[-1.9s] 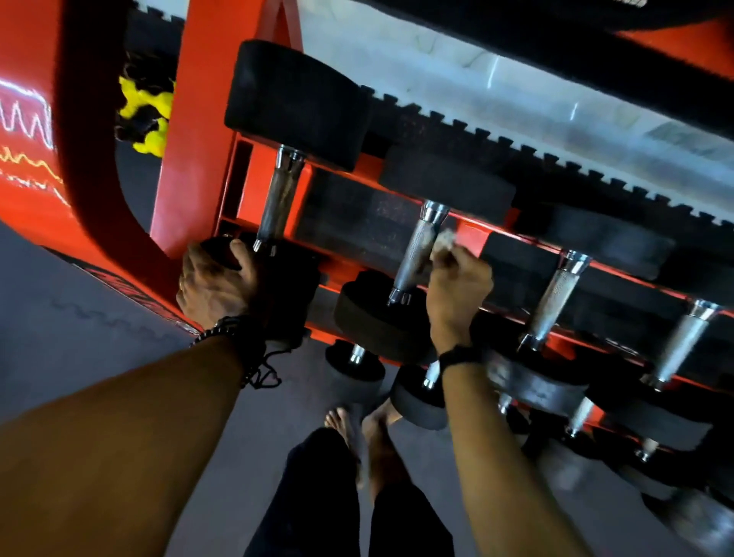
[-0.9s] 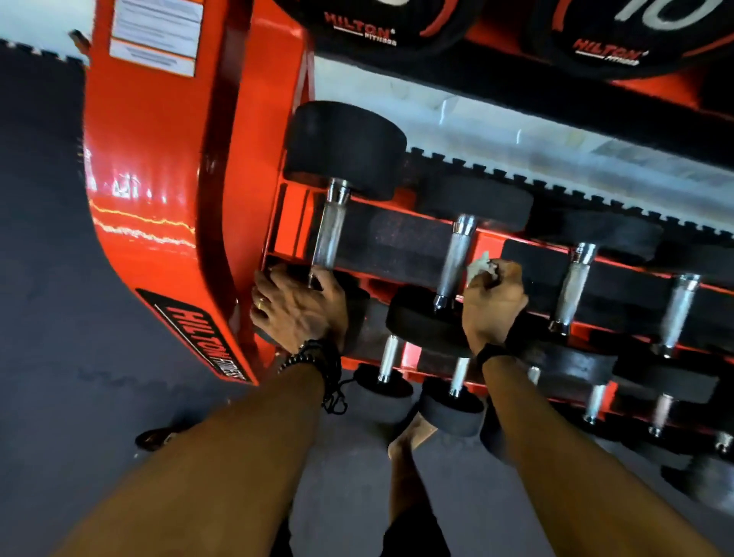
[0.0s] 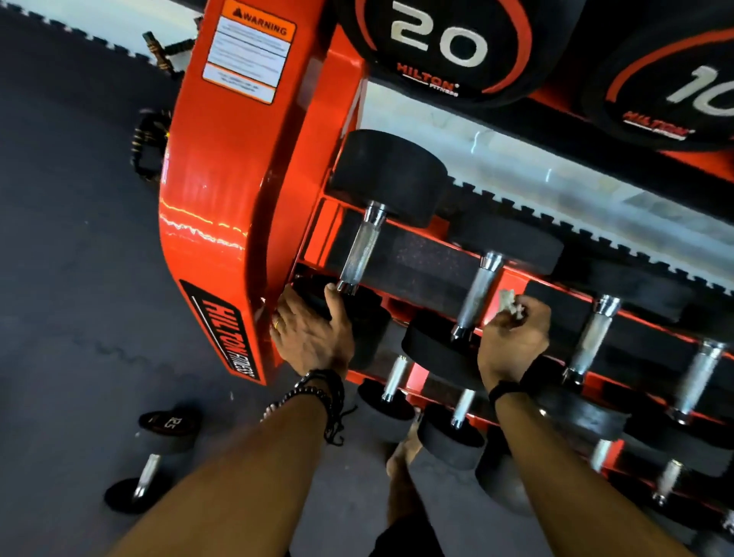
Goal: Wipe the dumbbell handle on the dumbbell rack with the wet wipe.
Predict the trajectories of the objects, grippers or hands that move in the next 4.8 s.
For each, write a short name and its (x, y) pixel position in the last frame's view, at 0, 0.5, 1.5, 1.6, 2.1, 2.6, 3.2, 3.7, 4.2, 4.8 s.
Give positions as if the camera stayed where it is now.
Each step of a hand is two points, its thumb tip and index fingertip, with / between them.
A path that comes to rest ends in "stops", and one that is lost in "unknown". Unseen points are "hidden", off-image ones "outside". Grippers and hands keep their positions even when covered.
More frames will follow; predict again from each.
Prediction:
crumpled white wet wipe: (510, 304) (362, 272) (333, 280) (331, 280) (362, 286) (368, 267) (368, 237) (355, 242) (359, 278) (338, 266)
left hand: (327, 286)/(290, 292) (323, 288)/(290, 293) (304, 295)/(288, 295) stops
right hand: (511, 317)/(517, 299) (384, 269)/(360, 261) (371, 287)/(335, 278) (386, 294)/(335, 281) (362, 298)/(350, 280) (362, 277)/(356, 262) (362, 257)/(364, 250) (357, 246)/(357, 242) (367, 273)/(367, 266) (349, 244)/(344, 252)

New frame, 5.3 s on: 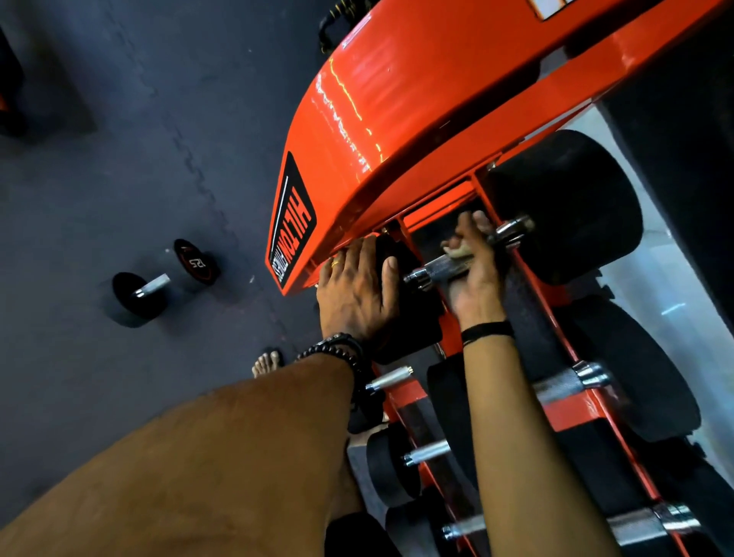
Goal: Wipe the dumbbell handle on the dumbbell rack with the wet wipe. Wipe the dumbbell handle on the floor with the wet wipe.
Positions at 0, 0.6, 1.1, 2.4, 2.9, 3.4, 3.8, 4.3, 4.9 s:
crumpled white wet wipe: (459, 248) (487, 245) (496, 245) (504, 253) (480, 268) (386, 391) (299, 415) (325, 357) (233, 297)
left hand: (384, 257)/(365, 242) (385, 257)/(367, 242) (385, 257)/(367, 243) (384, 258)/(366, 242) (389, 259)/(371, 243) (377, 278)/(365, 244) (238, 376)/(241, 352) (266, 339)/(266, 321) (193, 299)/(188, 294)
right hand: (451, 216)/(462, 219) (505, 238)/(501, 241) (474, 250)/(493, 240) (501, 255)/(486, 249) (488, 276)/(481, 273) (389, 402)/(394, 393) (299, 424)/(302, 418) (330, 362)/(329, 356) (238, 299)/(231, 294)

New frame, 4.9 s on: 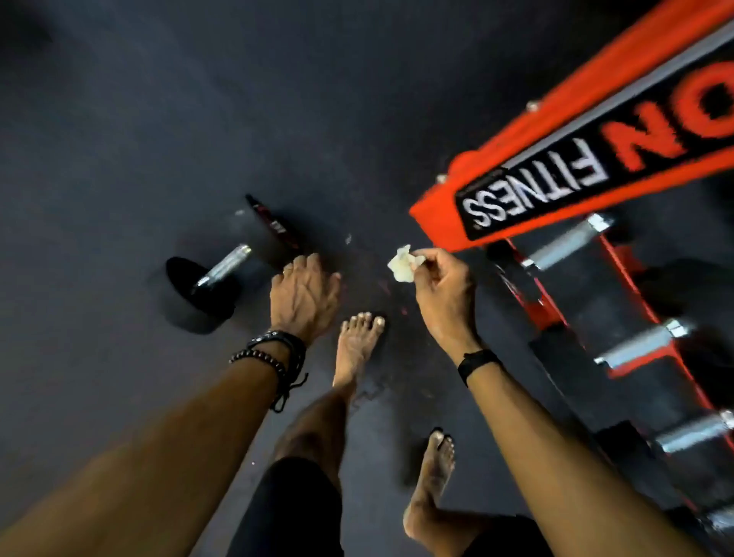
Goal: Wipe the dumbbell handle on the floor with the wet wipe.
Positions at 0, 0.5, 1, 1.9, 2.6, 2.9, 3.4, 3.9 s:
crumpled white wet wipe: (404, 264) (204, 280) (199, 280) (201, 284) hidden hidden hidden hidden
left hand: (325, 278)/(308, 273) (161, 327)/(137, 320) (155, 288)/(156, 275) (153, 289)/(152, 277) (159, 295)/(156, 281) (158, 295)/(155, 280) (172, 311)/(161, 292) (181, 311)/(170, 294)
right hand: (411, 265)/(400, 259) (211, 272)/(205, 272) (204, 279)/(198, 274) (212, 280)/(196, 273) (222, 303)/(207, 286) (234, 307)/(203, 283) (233, 310)/(205, 286) (232, 314)/(211, 294)

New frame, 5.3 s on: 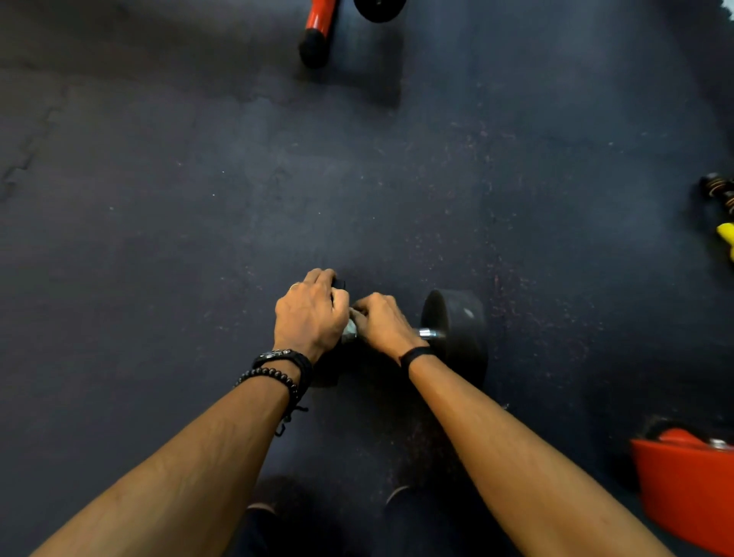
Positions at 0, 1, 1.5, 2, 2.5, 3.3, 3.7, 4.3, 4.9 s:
crumpled white wet wipe: (349, 330) (365, 325) (374, 323) (373, 330) (395, 341) (372, 320) (402, 341) (415, 332) (418, 315)
left hand: (335, 290)/(331, 286) (332, 288)/(329, 289) (332, 284)/(330, 284) (333, 279)/(332, 284) (333, 280)/(332, 284) (333, 288)/(331, 285) (334, 282)/(333, 281) (335, 281)/(334, 280) (337, 273)/(334, 273)
right hand: (351, 310)/(355, 322) (394, 375)/(406, 319) (357, 380)/(378, 325) (355, 386)/(390, 333) (381, 351)/(398, 338) (385, 314)/(388, 314) (395, 340)/(403, 322) (415, 321)/(412, 312) (415, 305)/(413, 310)

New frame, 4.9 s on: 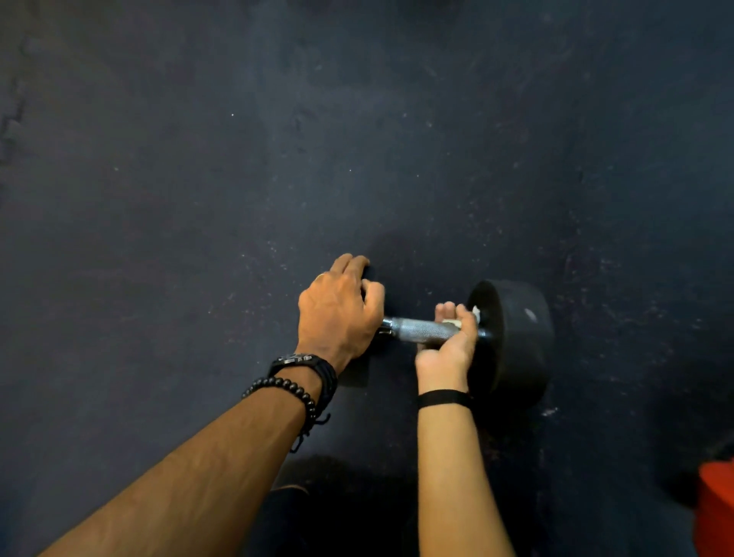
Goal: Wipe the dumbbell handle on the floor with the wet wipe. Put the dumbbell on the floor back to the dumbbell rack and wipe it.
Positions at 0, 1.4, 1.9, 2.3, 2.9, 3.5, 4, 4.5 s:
crumpled white wet wipe: (463, 318) (494, 281) (478, 247) (475, 251) (669, 351) outside outside hidden
left hand: (367, 282)/(365, 272) (373, 293)/(363, 272) (375, 255)/(368, 251) (381, 256)/(370, 252) (524, 431)/(500, 391) outside outside outside
right hand: (461, 304)/(458, 312) (502, 293)/(495, 283) (495, 253)/(488, 263) (490, 258)/(487, 265) (697, 386)/(676, 359) outside outside outside

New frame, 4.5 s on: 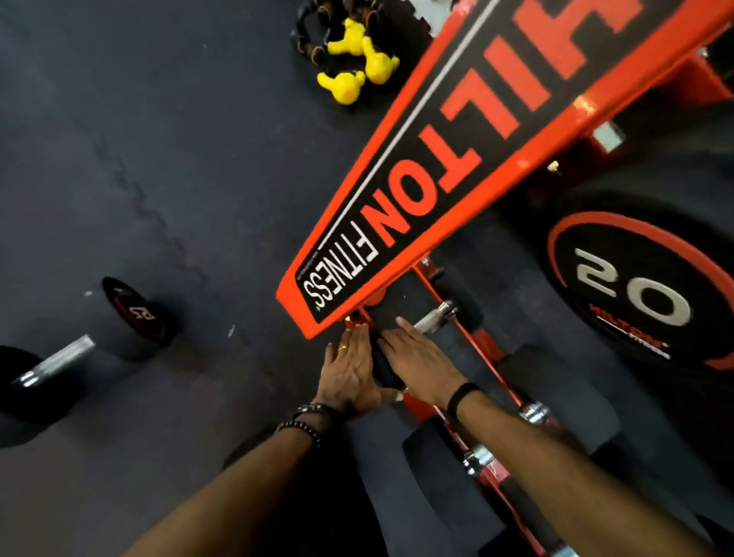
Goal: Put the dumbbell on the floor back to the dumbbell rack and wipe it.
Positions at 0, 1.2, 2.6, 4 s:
crumpled white wet wipe: hidden (390, 337) (447, 328) (408, 335)
left hand: (405, 391)/(360, 321) (401, 395)/(354, 329) (400, 404)/(354, 348) (398, 403)/(355, 351)
right hand: (409, 372)/(390, 338) (417, 376)/(383, 336) (422, 348)/(421, 322) (408, 337)/(433, 337)

